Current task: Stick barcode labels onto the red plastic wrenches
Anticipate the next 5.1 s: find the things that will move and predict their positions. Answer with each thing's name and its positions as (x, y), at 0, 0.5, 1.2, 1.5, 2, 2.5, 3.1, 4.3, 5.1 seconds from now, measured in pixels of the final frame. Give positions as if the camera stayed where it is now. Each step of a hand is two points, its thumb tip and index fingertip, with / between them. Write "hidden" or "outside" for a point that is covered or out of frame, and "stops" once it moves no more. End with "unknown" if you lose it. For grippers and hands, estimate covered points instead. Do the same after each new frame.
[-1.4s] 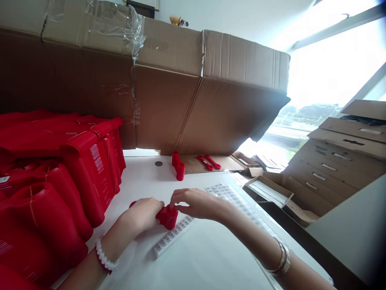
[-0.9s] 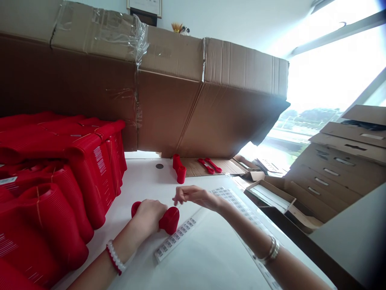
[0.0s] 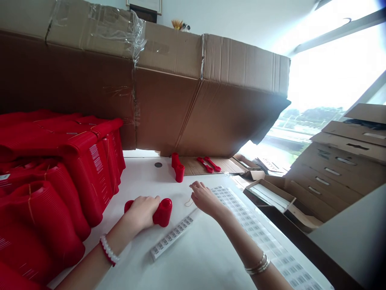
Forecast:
stack of red plastic wrenches: (152, 211) (151, 219) (148, 217) (149, 217) (145, 217) (152, 220) (151, 220) (149, 223) (151, 224)
stack of red plastic wrenches: hidden (150, 209) (147, 198) (151, 186) stops
stack of red plastic wrenches: hidden hidden hidden hidden (145, 212) (149, 200) (149, 195) stops
stack of red plastic wrenches: hidden hidden hidden hidden hidden hidden hidden (147, 217) (151, 207)
left hand: (160, 219)/(156, 210) (144, 213)/(145, 189) (142, 212)/(138, 204) (144, 211)/(138, 202) (143, 216)/(141, 203) (143, 216)/(142, 203) (144, 216)/(140, 200) (143, 226)/(134, 196) (140, 225)/(131, 201)
right hand: (186, 193)/(185, 190) (153, 215)/(155, 214) (151, 203)/(154, 203) (151, 189)/(153, 187) (150, 220)/(152, 219) (151, 206)/(157, 205) (145, 211)/(147, 206) (153, 224)/(156, 222) (153, 194)/(155, 194)

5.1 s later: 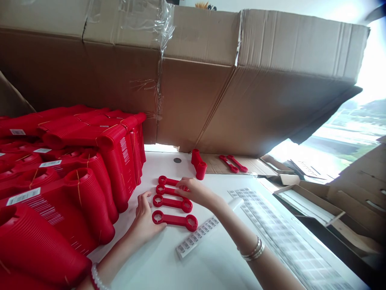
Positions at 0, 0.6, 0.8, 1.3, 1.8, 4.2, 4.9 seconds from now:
stack of red plastic wrenches: (174, 182) (174, 183) (174, 182) (175, 183) (175, 183) (179, 184) (188, 163)
strip of barcode labels: (211, 224) (211, 224) (211, 224) (211, 224) (211, 224) (228, 146) (225, 156)
left hand: (162, 219)/(153, 195) (161, 208)/(155, 195) (162, 207)/(155, 194) (159, 207)/(152, 194) (171, 218)/(170, 208) (181, 182)/(177, 181) (192, 167)/(188, 170)
right hand: (175, 190)/(177, 190) (180, 186)/(181, 182) (180, 184)/(181, 182) (179, 204)/(181, 201) (220, 220)/(213, 216) (221, 138)/(216, 143) (215, 148)/(212, 149)

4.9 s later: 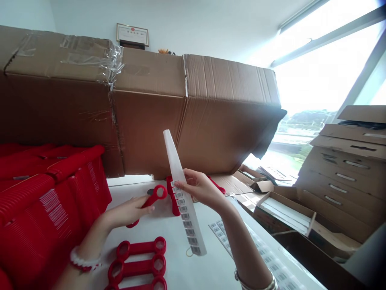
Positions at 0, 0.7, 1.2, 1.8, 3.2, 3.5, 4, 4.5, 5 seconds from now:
stack of red plastic wrenches: (148, 204) (149, 204) (156, 178) (156, 176) (152, 175) (151, 175) (149, 175) (151, 176) (162, 168)
strip of barcode labels: (182, 193) (169, 218) (174, 197) (175, 182) (174, 196) (172, 196) (168, 197) (162, 199) (179, 196)
barcode label: hidden hidden hidden (169, 188) (153, 179) (151, 179) (150, 177) (150, 177) (163, 168)
barcode label: hidden hidden hidden hidden (155, 206) (154, 203) (153, 197) (147, 188) hidden
barcode label: hidden hidden hidden hidden (154, 215) (154, 212) (153, 208) (145, 202) hidden
barcode label: hidden hidden hidden hidden (148, 227) (148, 223) (149, 218) (143, 208) hidden
left hand: (155, 207)/(153, 210) (157, 200)/(146, 221) (160, 193)/(156, 192) (171, 203)/(169, 194) (149, 176)/(149, 186) (150, 173)/(148, 184) (147, 173)/(147, 184) (148, 174)/(137, 183) (141, 181)/(104, 155)
right hand: (173, 182)/(173, 182) (157, 203)/(158, 206) (168, 170)/(176, 187) (168, 173)/(178, 188) (174, 169)/(173, 181) (172, 169)/(175, 186) (167, 170)/(177, 188) (163, 174)/(173, 194) (180, 164)/(181, 178)

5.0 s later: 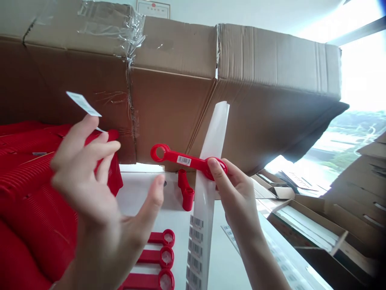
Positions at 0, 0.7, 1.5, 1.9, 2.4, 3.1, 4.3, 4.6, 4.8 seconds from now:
stack of red plastic wrenches: (188, 161) (176, 174) (186, 177) (188, 178) (188, 179) (187, 187) (189, 181) (178, 186) (184, 185)
strip of barcode labels: (205, 197) (198, 200) (215, 201) (221, 206) (215, 203) (207, 200) (214, 200) (200, 198) (204, 197)
barcode label: (184, 161) (172, 175) (189, 178) (205, 213) (206, 214) (200, 226) (208, 218) (191, 227) (197, 224)
barcode label: hidden hidden hidden hidden (151, 163) (179, 188) (186, 180) (173, 185) (180, 185)
barcode label: hidden hidden hidden hidden (150, 204) (163, 234) hidden hidden hidden
left hand: (163, 175)/(121, 138) (165, 165)/(146, 146) (166, 165)/(169, 175) (156, 173)/(160, 172) (150, 166)/(141, 155) (178, 179)/(162, 175) (174, 174)/(150, 164) (184, 180)/(153, 165) (177, 174)/(159, 169)
right hand: (208, 158)/(205, 175) (200, 167)/(194, 185) (213, 175)/(220, 187) (217, 179)/(221, 189) (218, 185)/(221, 189) (212, 191)/(214, 196) (218, 185)/(222, 190) (208, 196)/(207, 198) (212, 191)/(214, 194)

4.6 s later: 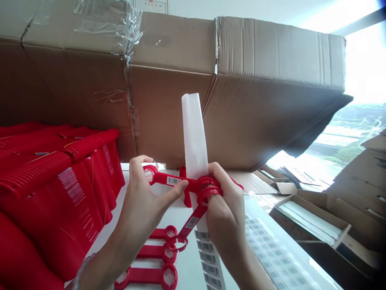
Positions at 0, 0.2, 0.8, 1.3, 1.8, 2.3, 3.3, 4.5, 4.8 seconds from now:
stack of red plastic wrenches: (179, 182) (185, 181) (187, 176) (185, 174) (183, 184) (183, 186) (178, 181) (188, 177) (185, 180)
strip of barcode labels: (201, 193) (205, 193) (211, 201) (211, 198) (205, 190) (204, 191) (202, 191) (215, 188) (210, 188)
barcode label: (192, 222) (198, 219) (211, 209) hidden hidden hidden hidden hidden hidden
barcode label: (174, 181) (180, 181) (190, 175) (209, 213) (201, 224) (202, 228) (192, 225) (212, 215) (206, 217)
barcode label: hidden hidden hidden hidden hidden (177, 189) (173, 179) (203, 209) (199, 211)
barcode label: hidden hidden hidden hidden hidden (164, 234) hidden hidden (163, 175)
left hand: (184, 177)/(153, 162) (178, 170)/(160, 166) (166, 162)/(168, 174) unknown
right hand: (209, 192)/(207, 193) (212, 186)/(214, 190) (209, 176)/(211, 178) (210, 177)/(212, 180) (211, 186)/(211, 188) (211, 190)/(207, 191) (210, 193)/(208, 194) (217, 180)/(220, 183) (214, 183)/(213, 185)

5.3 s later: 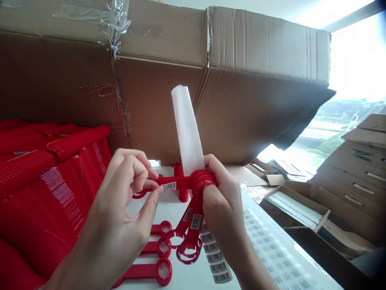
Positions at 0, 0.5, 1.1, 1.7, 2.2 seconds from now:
stack of red plastic wrenches: (176, 183) (175, 183) (174, 186) (171, 177) (168, 172)
strip of barcode labels: (196, 184) (196, 184) (193, 183) (193, 187) (190, 198)
barcode label: (196, 222) (196, 223) (193, 228) (185, 220) (184, 212)
barcode label: (188, 215) (189, 217) (185, 219) (179, 212) (177, 205)
barcode label: (169, 186) (169, 186) (167, 187) (166, 177) (164, 172)
left hand: (158, 182)/(136, 193) (159, 181)/(135, 192) (159, 179)/(146, 180) (178, 172)/(152, 163) (150, 159)/(149, 162)
right hand: (202, 181)/(198, 184) (202, 182)/(203, 184) (201, 185)/(198, 188) (199, 184)/(197, 184) (189, 175)/(190, 179)

